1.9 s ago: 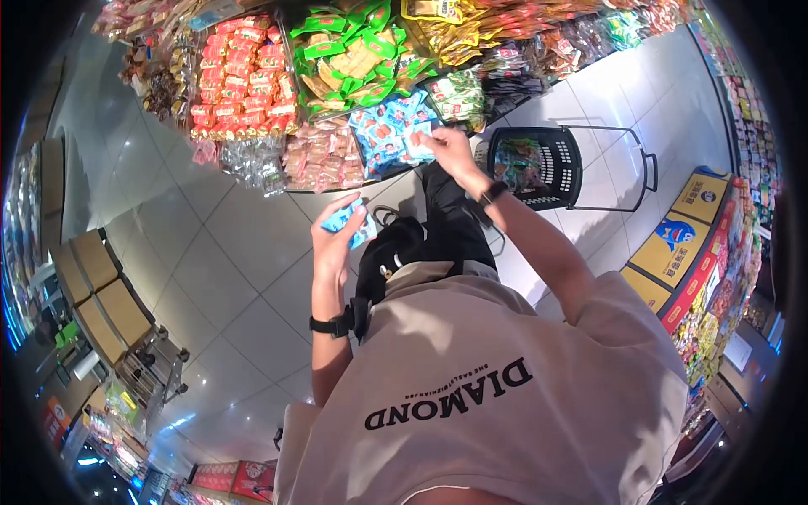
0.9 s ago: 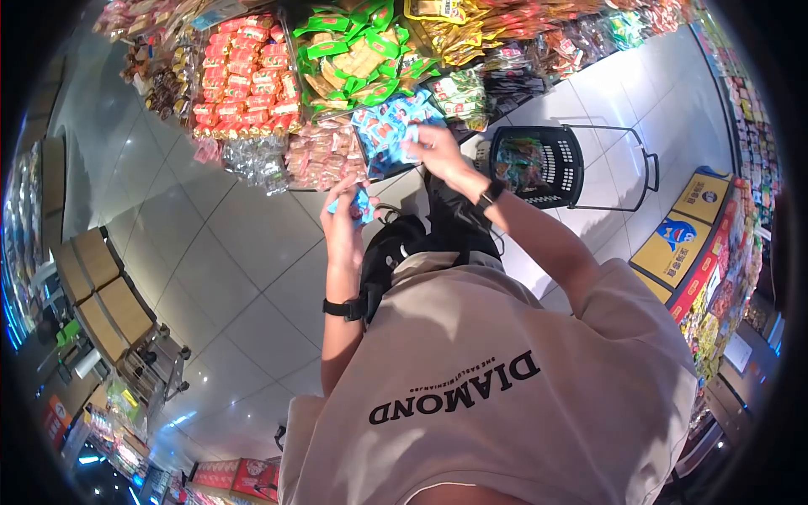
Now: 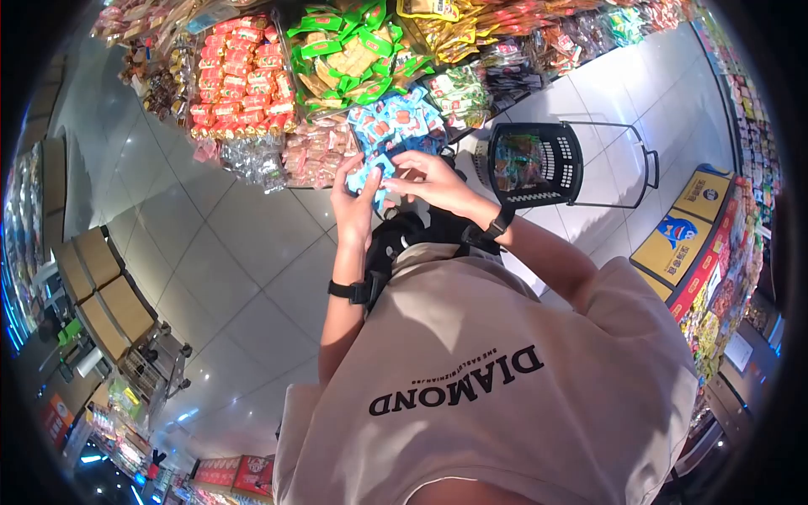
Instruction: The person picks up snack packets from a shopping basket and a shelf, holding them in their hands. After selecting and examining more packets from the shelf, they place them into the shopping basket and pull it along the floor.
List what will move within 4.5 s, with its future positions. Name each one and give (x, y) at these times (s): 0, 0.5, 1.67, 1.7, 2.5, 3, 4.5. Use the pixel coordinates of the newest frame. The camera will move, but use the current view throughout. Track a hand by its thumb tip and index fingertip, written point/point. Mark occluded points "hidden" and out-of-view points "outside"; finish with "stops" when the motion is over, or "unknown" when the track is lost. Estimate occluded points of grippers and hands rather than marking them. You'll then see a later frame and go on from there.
small blue snack packets: (370, 177) (361, 198) (395, 107) (396, 106) hidden hidden hidden
left hand: (377, 171)/(367, 156) (356, 189)/(352, 169) (352, 190)/(352, 178) (354, 189)/(352, 178) (451, 215)/(451, 211) (541, 226)/(542, 222) (529, 178)/(528, 179)
right hand: (392, 182)/(392, 175) (401, 103)/(407, 102) (385, 106)/(410, 94) (386, 106)/(411, 94) (578, 220)/(580, 218) (549, 181)/(547, 180) (532, 155)/(533, 162)

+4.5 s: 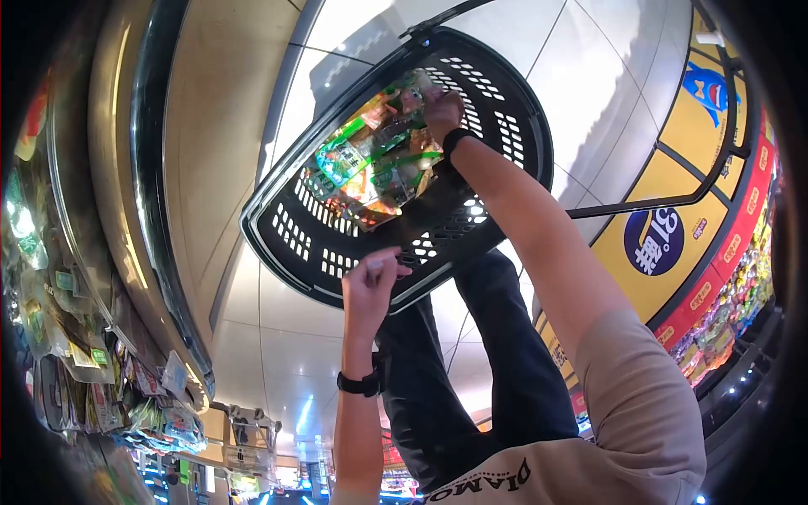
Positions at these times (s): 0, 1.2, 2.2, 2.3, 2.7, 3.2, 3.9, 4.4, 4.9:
bunch of small pink snack packets: (377, 265) (360, 199) (361, 196) (367, 192) (376, 206) (373, 311) (372, 486) outside hidden
left hand: (393, 263)/(396, 254) (359, 180)/(365, 188) (334, 179)/(359, 176) (336, 175)/(362, 173) (384, 199)/(384, 189) (383, 310)/(373, 283) (371, 482)/(377, 470) outside unknown
right hand: (419, 96)/(432, 106) (411, 121)/(417, 111) (402, 138)/(386, 123) (410, 181)/(382, 159) (426, 200)/(402, 187) (440, 142)/(440, 126) (625, 344)/(630, 343) unknown

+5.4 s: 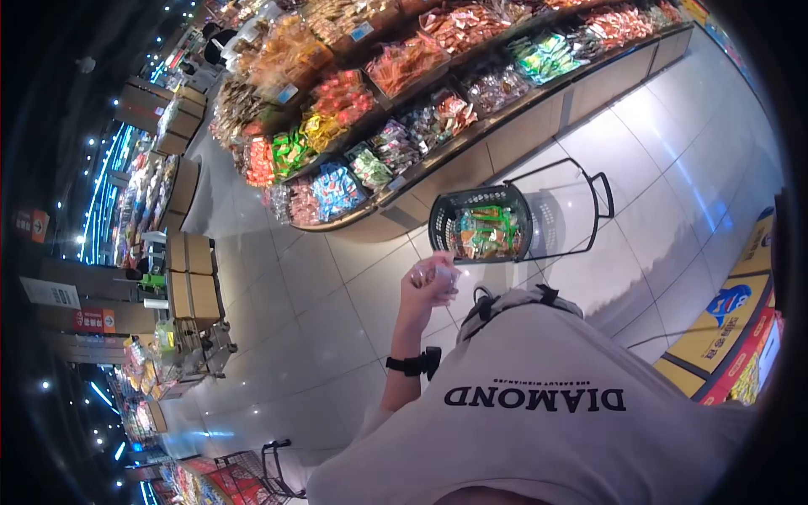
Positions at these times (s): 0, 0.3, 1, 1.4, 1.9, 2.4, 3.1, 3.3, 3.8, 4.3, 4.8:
bunch of small pink snack packets: (437, 275) (439, 276) (425, 273) (414, 263) (336, 294) (269, 306) (241, 256) (231, 244) (231, 226) (231, 228) (227, 235)
small pink snack packet: hidden hidden hidden hidden hidden (268, 301) (311, 213) (315, 203) hidden hidden hidden
left hand: (451, 274)/(448, 260) (451, 276)/(447, 260) (438, 273)/(438, 258) (423, 265)/(419, 246) (334, 300)/(336, 277) (274, 302)/(278, 293) (239, 249)/(244, 247) (225, 242)/(234, 236) (228, 219)/(234, 216) (229, 222)/(234, 221) (222, 233)/(230, 231)
right hand: (688, 253)/(682, 243) (677, 266)/(669, 256) (609, 91)/(595, 83) (587, 99)/(570, 90) (344, 293)/(344, 267) (272, 301)/(267, 298) (309, 214)/(310, 212) (315, 205)/(315, 199) (232, 225)/(238, 224) (288, 213)/(290, 210) (309, 208)/(309, 206)

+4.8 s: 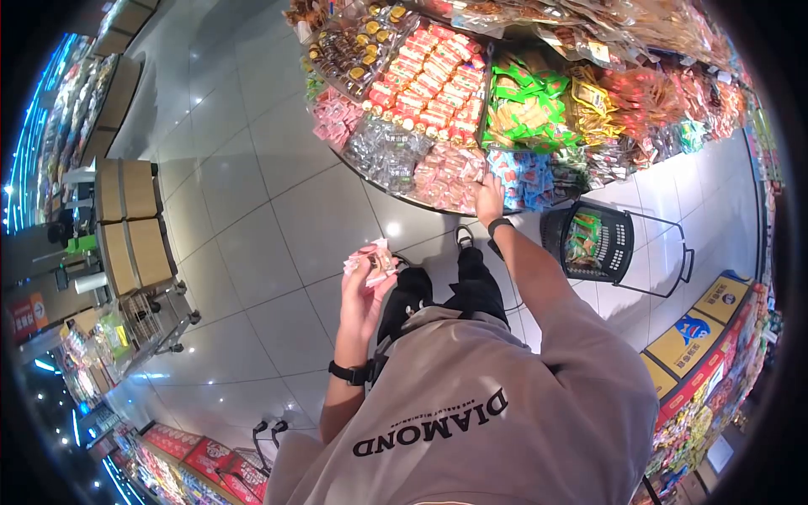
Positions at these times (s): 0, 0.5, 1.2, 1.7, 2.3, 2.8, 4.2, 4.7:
bunch of small pink snack packets: (374, 263) (395, 249) (385, 259) (413, 255) hidden hidden (382, 259) (410, 243)
left hand: (363, 259)/(375, 246) (391, 247)/(398, 230) (393, 251)/(392, 241) (416, 248)/(416, 234) (504, 261)/(517, 241) (522, 276)/(532, 264) (376, 256)/(388, 224) (405, 237)/(412, 232)
right hand: (477, 191)/(471, 185) (451, 201)/(455, 191) (489, 186)/(490, 183) (480, 188)/(478, 170) (519, 273)/(527, 259) (549, 289)/(543, 280) (463, 198)/(464, 186) (467, 208)/(463, 212)

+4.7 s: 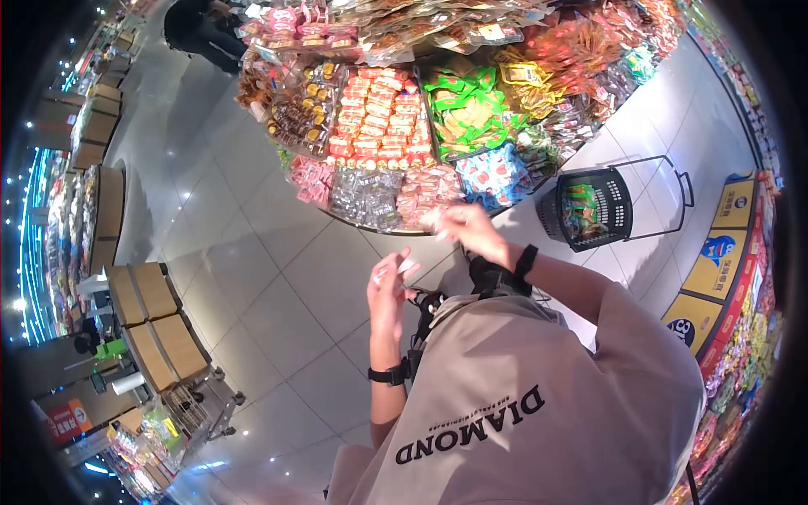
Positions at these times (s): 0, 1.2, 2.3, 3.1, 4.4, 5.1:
bunch of small pink snack packets: (399, 268) (435, 235) hidden hidden hidden hidden
left hand: (392, 264)/(399, 258) (419, 266)/(407, 246) (413, 312)/(412, 308) (515, 314)/(521, 306) (588, 207)/(587, 209) (578, 206)/(571, 206)
right hand: (443, 221)/(442, 225) (437, 233)/(438, 231) (552, 329)/(553, 330) (621, 294)/(617, 297) (581, 207)/(579, 211) (595, 199)/(595, 199)

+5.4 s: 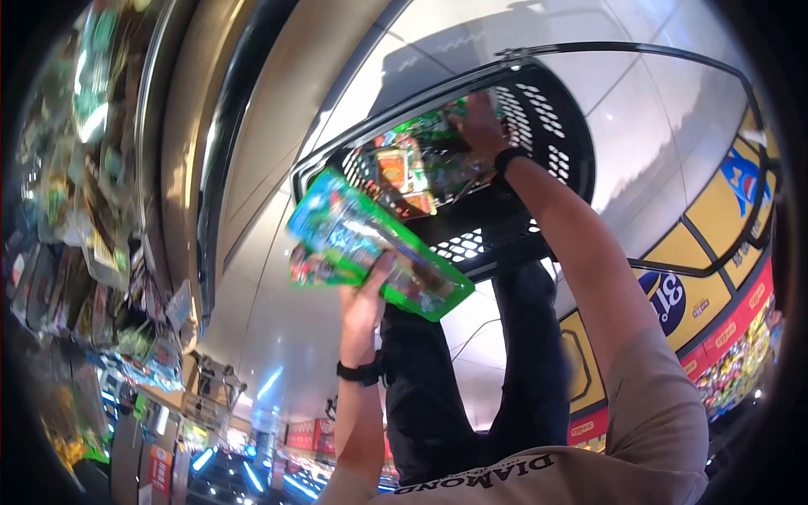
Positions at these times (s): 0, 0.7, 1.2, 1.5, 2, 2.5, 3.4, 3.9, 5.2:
long green and blue snack packet: (376, 247) (394, 247) (391, 279) (385, 302) (316, 344) (368, 407) outside outside outside
long green snack packet: (442, 133) (457, 198) (383, 272) (375, 301) (311, 338) (368, 396) outside outside outside
long green snack packet: hidden hidden (462, 151) (452, 139) (475, 152) (423, 404) outside outside outside
left hand: (387, 257)/(375, 238) (400, 265)/(393, 239) (404, 287)/(396, 249) (380, 312)/(378, 274) (319, 357)/(324, 325) (383, 419)/(396, 378) outside outside outside
right hand: (455, 114)/(461, 96) (518, 240)/(513, 233) (464, 194)/(466, 188) (450, 150)/(449, 129) (516, 158)/(520, 155) (442, 394)/(457, 391) (678, 398)/(685, 384) outside outside

